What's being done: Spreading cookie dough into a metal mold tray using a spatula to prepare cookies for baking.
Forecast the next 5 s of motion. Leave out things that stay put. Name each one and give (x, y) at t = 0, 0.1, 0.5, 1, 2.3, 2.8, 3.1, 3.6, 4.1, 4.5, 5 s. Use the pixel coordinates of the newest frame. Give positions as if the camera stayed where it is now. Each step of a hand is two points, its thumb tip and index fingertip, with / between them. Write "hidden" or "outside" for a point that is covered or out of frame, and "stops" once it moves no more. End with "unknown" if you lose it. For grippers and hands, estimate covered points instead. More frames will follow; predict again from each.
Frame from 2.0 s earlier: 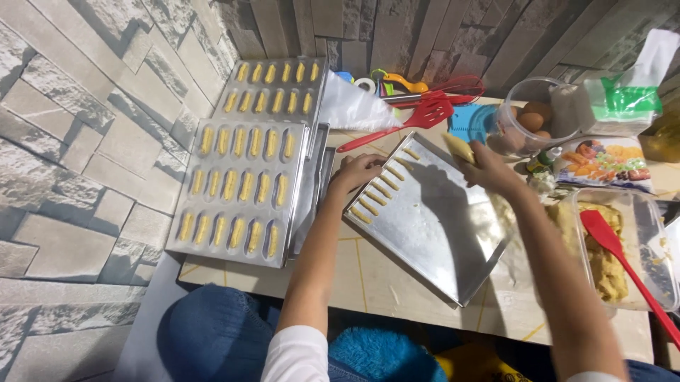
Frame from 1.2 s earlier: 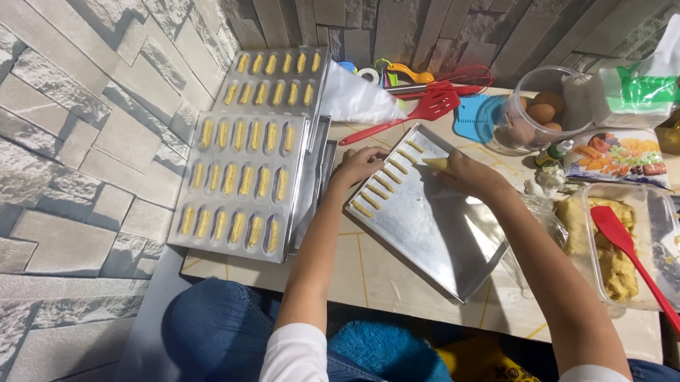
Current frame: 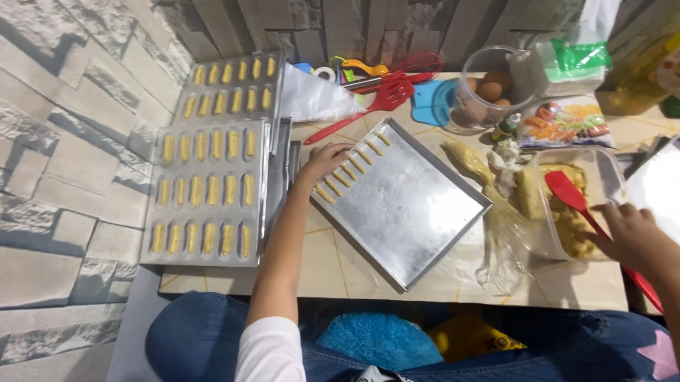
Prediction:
solid red silicone spatula: (584, 212) (583, 211) (578, 188) (401, 150) (402, 152) (410, 145) (407, 142) (402, 154) (384, 158) stops
right hand: (582, 237)/(598, 209) (586, 240)/(596, 223) (593, 220)/(592, 210) (413, 173)/(416, 165) (420, 172)/(418, 164) (428, 165)/(427, 158) (427, 162)/(426, 154) (419, 169)/(417, 162) (408, 185)/(393, 161) (406, 189)/(387, 163) (412, 182)/(391, 160)

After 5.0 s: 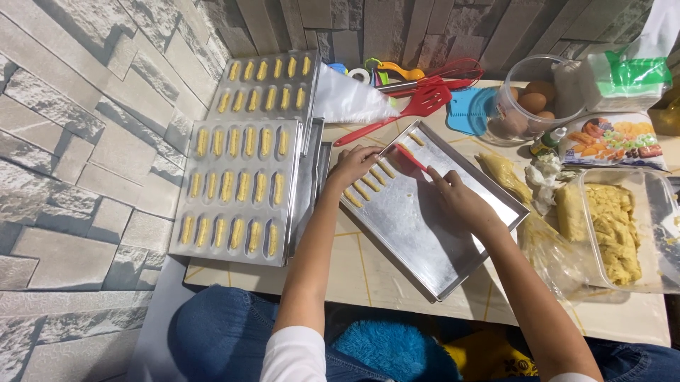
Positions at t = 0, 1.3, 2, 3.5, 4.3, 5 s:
solid red silicone spatula: (421, 167) (422, 168) (409, 177) (400, 185) (414, 184) (392, 194)
right hand: (445, 196)/(426, 171) (443, 197)/(427, 177) (431, 208)/(416, 181) (425, 215)/(408, 188) (432, 213)/(416, 184) (419, 227)/(400, 197)

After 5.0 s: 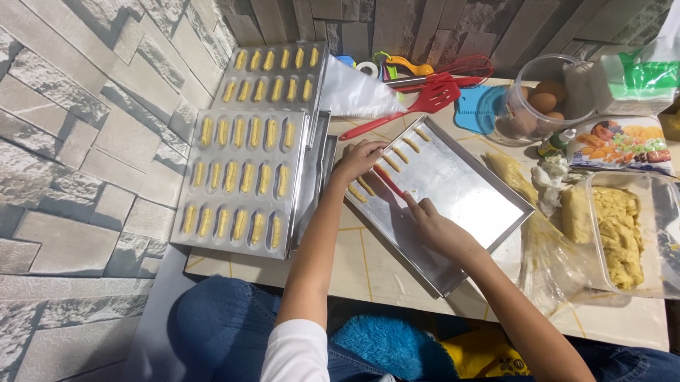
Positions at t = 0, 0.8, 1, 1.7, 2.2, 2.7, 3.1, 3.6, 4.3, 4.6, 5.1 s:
solid red silicone spatula: (397, 191) (436, 158) (436, 154) (437, 155) (432, 161) (431, 157) (439, 157) (416, 174) (423, 165) (419, 173) (408, 176)
right hand: (423, 226)/(404, 195) (455, 188)/(442, 161) (456, 185)/(443, 156) (458, 182)/(443, 156) (454, 192)/(441, 175) (454, 191)/(440, 163) (459, 188)/(446, 166) (443, 204)/(425, 181) (446, 198)/(430, 168) (440, 204)/(424, 176) (432, 209)/(416, 180)

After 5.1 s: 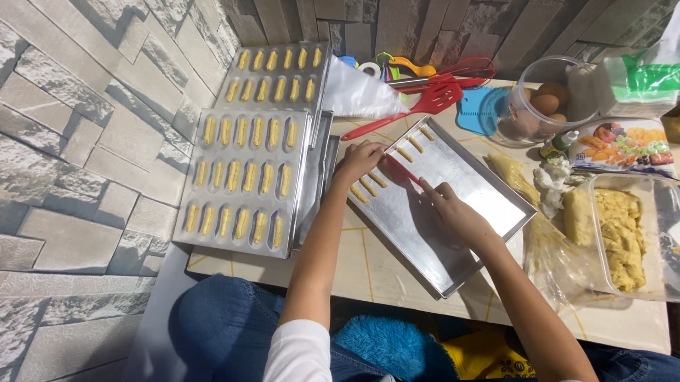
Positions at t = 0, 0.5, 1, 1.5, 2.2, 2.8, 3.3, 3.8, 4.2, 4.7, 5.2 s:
solid red silicone spatula: (411, 177) (403, 187) (406, 187) (409, 183) (417, 173) (407, 189) (396, 203) (398, 195) (385, 205) (393, 197) (393, 193)
right hand: (434, 210)/(418, 180) (428, 220)/(410, 191) (435, 218)/(416, 190) (433, 213)/(415, 186) (441, 202)/(425, 178) (428, 218)/(410, 188) (419, 231)/(401, 204) (418, 226)/(401, 195) (408, 237)/(391, 205) (417, 229)/(400, 201) (418, 227)/(402, 198)

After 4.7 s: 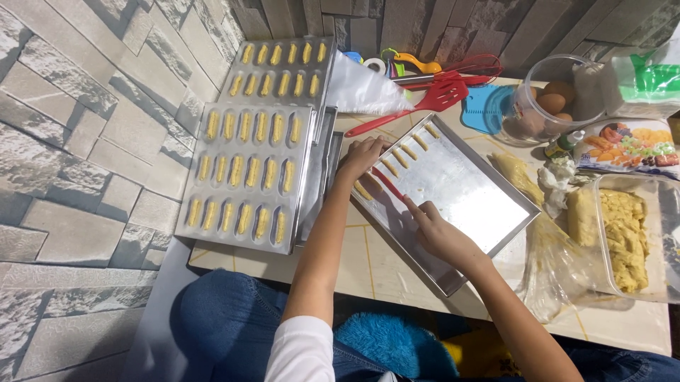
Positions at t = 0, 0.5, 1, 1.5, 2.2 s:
solid red silicone spatula: (397, 194) (397, 191) (407, 185) (409, 183) (417, 189)
right hand: (421, 228)/(404, 199) (422, 225)/(406, 195) (431, 220)/(415, 189) (431, 217)/(414, 187) (446, 223)/(428, 193)

